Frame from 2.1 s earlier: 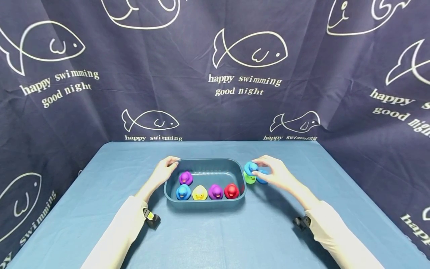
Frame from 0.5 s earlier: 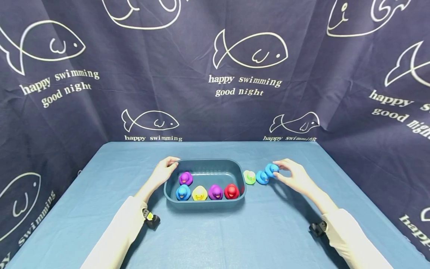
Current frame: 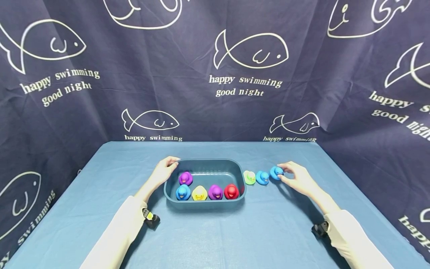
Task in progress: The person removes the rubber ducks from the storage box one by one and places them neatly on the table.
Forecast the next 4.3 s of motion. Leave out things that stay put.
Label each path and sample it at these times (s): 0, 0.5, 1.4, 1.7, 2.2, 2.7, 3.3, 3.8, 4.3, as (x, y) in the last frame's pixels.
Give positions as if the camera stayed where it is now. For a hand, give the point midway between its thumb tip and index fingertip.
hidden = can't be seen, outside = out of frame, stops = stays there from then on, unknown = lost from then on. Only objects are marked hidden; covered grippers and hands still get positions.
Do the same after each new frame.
right hand: (283, 171) (282, 175) (282, 177) (282, 177) (281, 175) (279, 170) (269, 168) (259, 168) (246, 168)

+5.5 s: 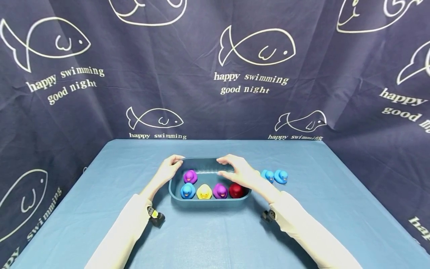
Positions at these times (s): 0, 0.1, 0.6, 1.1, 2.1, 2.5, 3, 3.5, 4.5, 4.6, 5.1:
purple rubber duck: (190, 177) (190, 177) (190, 177) (190, 177) (191, 178) (193, 178) (195, 180) (195, 179) (202, 173) (203, 173) (212, 171)
right hand: (221, 169) (219, 169) (208, 170) (199, 172) (191, 178) (194, 179) (196, 181) (197, 179) (202, 172) (204, 172) (213, 172)

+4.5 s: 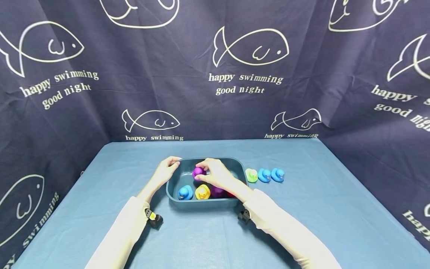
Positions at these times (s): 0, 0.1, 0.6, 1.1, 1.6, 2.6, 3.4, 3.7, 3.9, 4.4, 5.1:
purple rubber duck: (199, 174) (200, 173) (209, 171) (217, 170) (229, 165) (249, 164) (266, 165) (271, 165) (274, 167) (285, 167) (292, 173)
right hand: (199, 173) (201, 172) (210, 172) (220, 170) (232, 165) (253, 164) (272, 164) (277, 164) (282, 165) (293, 165) (299, 171)

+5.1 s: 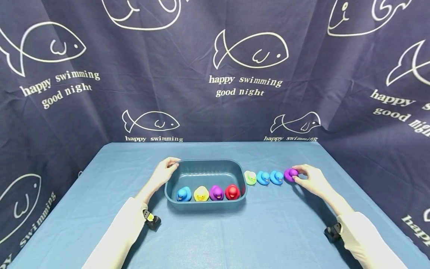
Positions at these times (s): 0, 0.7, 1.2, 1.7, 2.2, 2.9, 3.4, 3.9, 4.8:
right hand: (298, 173) (298, 177) (298, 172) (288, 167) (270, 168) (244, 176) (234, 184) (233, 191) (235, 193)

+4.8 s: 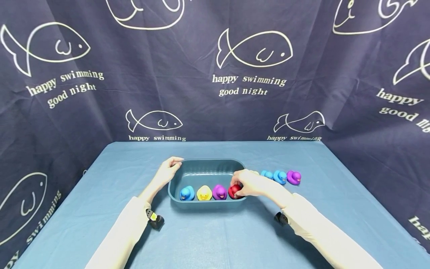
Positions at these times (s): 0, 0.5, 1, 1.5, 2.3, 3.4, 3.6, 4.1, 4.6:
red rubber duck: (235, 192) (233, 186) (234, 181) (241, 179) (255, 178) (259, 192) stops
right hand: (239, 193) (238, 187) (240, 183) (245, 179) (261, 178) (266, 192) stops

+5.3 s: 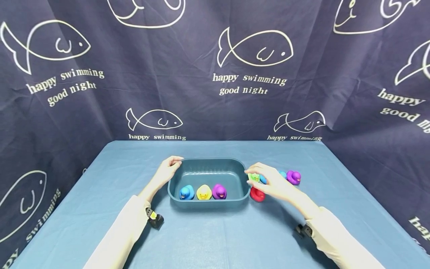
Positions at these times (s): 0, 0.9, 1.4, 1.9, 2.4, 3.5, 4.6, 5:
purple rubber duck: (219, 192) (219, 192) (219, 192) (219, 192) (219, 192) (219, 190) (231, 180) (241, 176)
right hand: (252, 180) (227, 186) (221, 191) (221, 191) (222, 191) (221, 191) (235, 181) (246, 179)

